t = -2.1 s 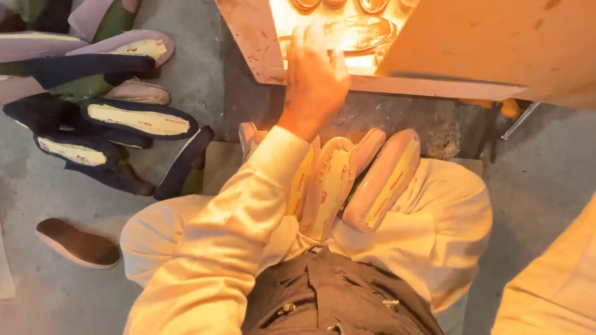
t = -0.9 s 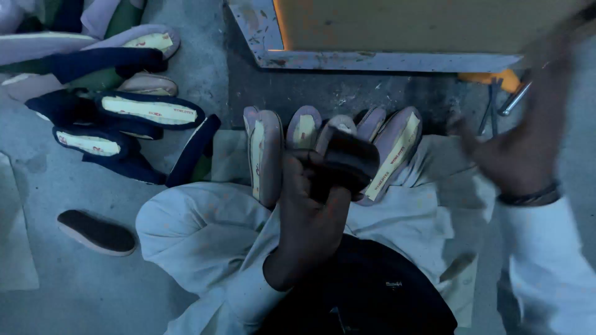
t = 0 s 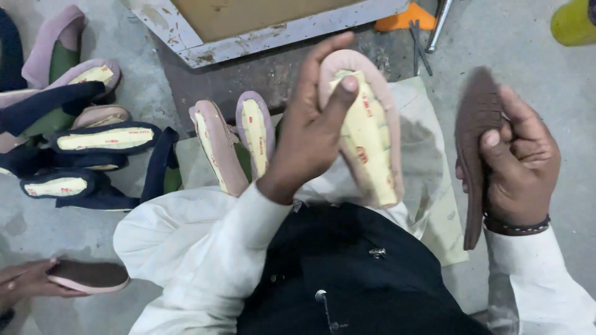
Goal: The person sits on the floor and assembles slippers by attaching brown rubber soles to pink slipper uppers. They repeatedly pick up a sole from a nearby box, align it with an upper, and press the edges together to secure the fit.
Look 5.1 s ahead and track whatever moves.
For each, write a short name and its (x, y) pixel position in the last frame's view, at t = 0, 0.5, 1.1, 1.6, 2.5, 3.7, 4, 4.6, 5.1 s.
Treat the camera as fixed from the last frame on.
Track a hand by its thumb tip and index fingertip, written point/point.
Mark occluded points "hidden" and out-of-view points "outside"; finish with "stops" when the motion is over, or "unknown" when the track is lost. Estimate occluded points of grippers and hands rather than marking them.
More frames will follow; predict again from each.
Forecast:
brown rubber sole: (477, 154) (413, 144) (428, 145) (417, 153) (417, 163) (402, 163) (394, 177) (399, 180) (369, 167)
peach-pink slipper upper: (365, 128) (401, 120) (412, 114) (398, 121) (407, 142) (394, 147) (405, 139) (411, 140) (388, 169)
left hand: (354, 82)/(349, 40) (383, 71)/(417, 61) (429, 87)/(428, 71) (413, 96)/(417, 80) (380, 209)/(376, 158) (373, 215)/(373, 163) (413, 168)/(403, 111) (406, 144)/(412, 118) (374, 168)/(371, 150)
right hand: (483, 132)/(491, 101) (426, 131)/(439, 99) (434, 134)/(449, 100) (421, 139)/(432, 105) (446, 137)/(474, 109) (432, 130)/(443, 108) (411, 154)/(427, 137) (413, 156)/(430, 123) (407, 140)/(404, 123)

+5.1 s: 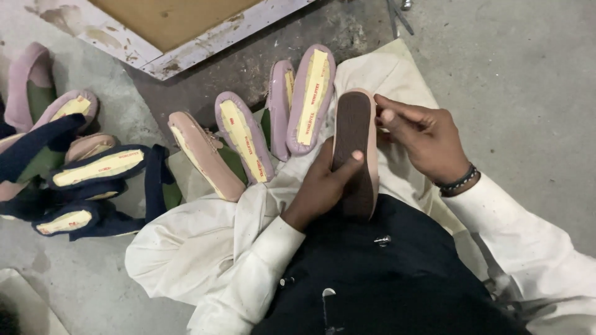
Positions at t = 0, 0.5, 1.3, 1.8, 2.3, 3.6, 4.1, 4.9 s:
brown rubber sole: (354, 149) (347, 123) (365, 150) (348, 150) (350, 156) (363, 160) (343, 128) (338, 172)
peach-pink slipper upper: (371, 149) (366, 113) (384, 146) (357, 141) (361, 144) (356, 162) (338, 130) (329, 167)
left hand: (358, 150)/(355, 130) (359, 138)/(346, 104) (387, 173)/(370, 130) (317, 136)/(306, 93) (349, 144)/(331, 99) (313, 96)/(324, 120) (326, 117)/(299, 74) (313, 145)/(301, 148)
right hand: (387, 114)/(381, 95) (368, 187)/(386, 126) (369, 108)/(397, 95) (395, 191)/(389, 149) (358, 164)/(370, 139) (344, 84)/(355, 116) (351, 210)/(346, 146) (322, 126)/(305, 114)

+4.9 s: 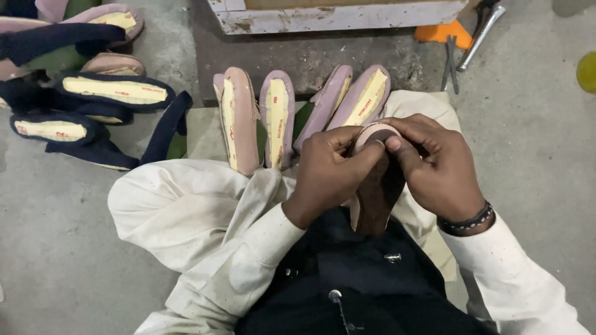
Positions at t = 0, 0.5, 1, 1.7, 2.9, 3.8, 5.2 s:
brown rubber sole: (378, 184) (251, 176) (35, 225) (51, 218) (51, 218) (51, 218) hidden
peach-pink slipper upper: (369, 177) (225, 154) (28, 230) (50, 232) (50, 232) (50, 232) hidden
brown rubber sole: hidden hidden hidden hidden outside (284, 32) (425, 172)
peach-pink slipper upper: (239, 121) (239, 121) (239, 121) (239, 121) (239, 121) (239, 121) (408, 131)
brown box lid: (326, 4) hidden hidden hidden outside outside (328, 2)
left hand: (388, 149)/(371, 147) (194, 185)/(177, 156) outside (72, 205)/(72, 196) outside (303, 89)/(292, 41) (420, 106)/(437, 71)
right hand: (389, 136)/(379, 119) (193, 164)/(171, 152) outside (76, 198)/(77, 200) outside (352, 55)/(354, 39) (438, 161)/(461, 124)

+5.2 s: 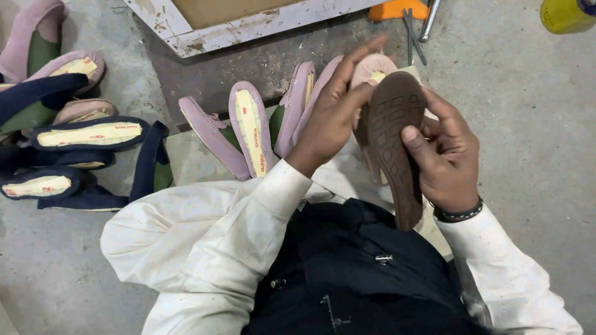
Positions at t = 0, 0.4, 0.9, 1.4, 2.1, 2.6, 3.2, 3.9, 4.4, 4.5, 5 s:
brown rubber sole: (396, 144) (396, 145) (395, 148) (381, 136) (410, 146) (390, 144) (389, 143) (380, 153) (378, 152) (373, 146) (358, 147)
peach-pink slipper upper: (369, 107) (372, 117) (368, 117) (355, 112) (386, 131) (373, 132) (370, 136) (379, 120) (378, 111) (383, 146) (375, 149)
left hand: (373, 80)/(381, 40) (360, 73)/(394, 56) (392, 84)/(394, 63) (372, 76)/(377, 60) (373, 196)/(368, 136) (365, 193)/(360, 137) (363, 194)/(359, 138) (389, 125)/(381, 86) (383, 111)/(382, 85) (377, 93)/(388, 75) (365, 140)/(358, 120)
right hand: (405, 131)/(420, 88) (403, 128)/(417, 87) (401, 129)/(413, 89) (386, 134)/(398, 85) (448, 113)/(469, 90) (419, 105)/(438, 88) (414, 107)/(428, 89) (392, 134)/(409, 123) (395, 122)/(409, 99) (390, 122)/(402, 76) (398, 138)/(389, 117)

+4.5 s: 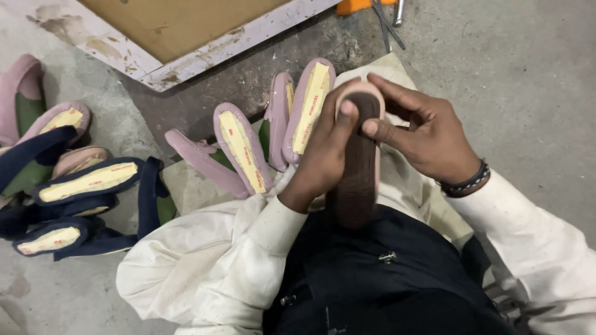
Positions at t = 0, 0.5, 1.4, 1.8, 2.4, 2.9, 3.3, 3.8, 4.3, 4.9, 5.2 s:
brown rubber sole: (358, 156) (347, 155) (373, 145) (375, 157) (349, 166) (370, 178) (388, 169) (350, 129) (366, 164) (367, 182) (354, 183)
peach-pink slipper upper: (372, 149) (366, 152) (392, 142) (373, 136) (364, 153) (387, 180) (381, 122) (373, 128) (366, 157) (357, 140) (336, 149)
left hand: (349, 106)/(360, 82) (352, 148)/(343, 127) (402, 167)/(373, 127) (346, 174)/(335, 119) (353, 156)/(339, 107) (353, 126)/(366, 116) (361, 113)/(367, 137) (285, 58)/(315, 109) (354, 150)/(356, 116) (359, 141)/(360, 137) (347, 158)/(339, 140)
right hand: (370, 130)/(373, 81) (382, 144)/(371, 122) (374, 103)/(392, 91) (419, 149)/(404, 114) (362, 181)/(377, 154) (362, 146)/(371, 125) (393, 83)/(383, 116) (359, 210)/(363, 127) (397, 118)/(368, 104) (370, 123)/(357, 123) (349, 135)/(331, 122)

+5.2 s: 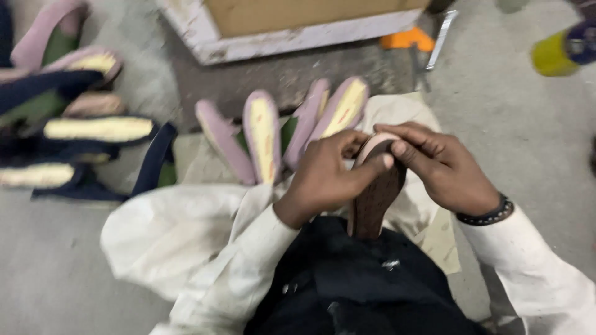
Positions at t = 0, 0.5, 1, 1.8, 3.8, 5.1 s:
brown rubber sole: (376, 189) (136, 249) outside (23, 279) stops
peach-pink slipper upper: (369, 154) (95, 233) outside (28, 293) stops
brown rubber sole: hidden hidden hidden hidden (285, 84) (474, 155)
lilac-pink slipper upper: (341, 112) (341, 112) (341, 112) (341, 112) (341, 112) (409, 110)
brown box lid: (303, 15) (303, 15) (303, 15) (303, 15) outside outside
left hand: (388, 159)/(378, 144) (112, 243)/(90, 231) outside (146, 176)/(157, 175) (290, 104)/(288, 80) (414, 82)/(407, 53)
right hand: (391, 140)/(375, 126) (97, 230)/(61, 221) (17, 319)/outside (157, 162)/(150, 170) outside (492, 137)/(484, 124)

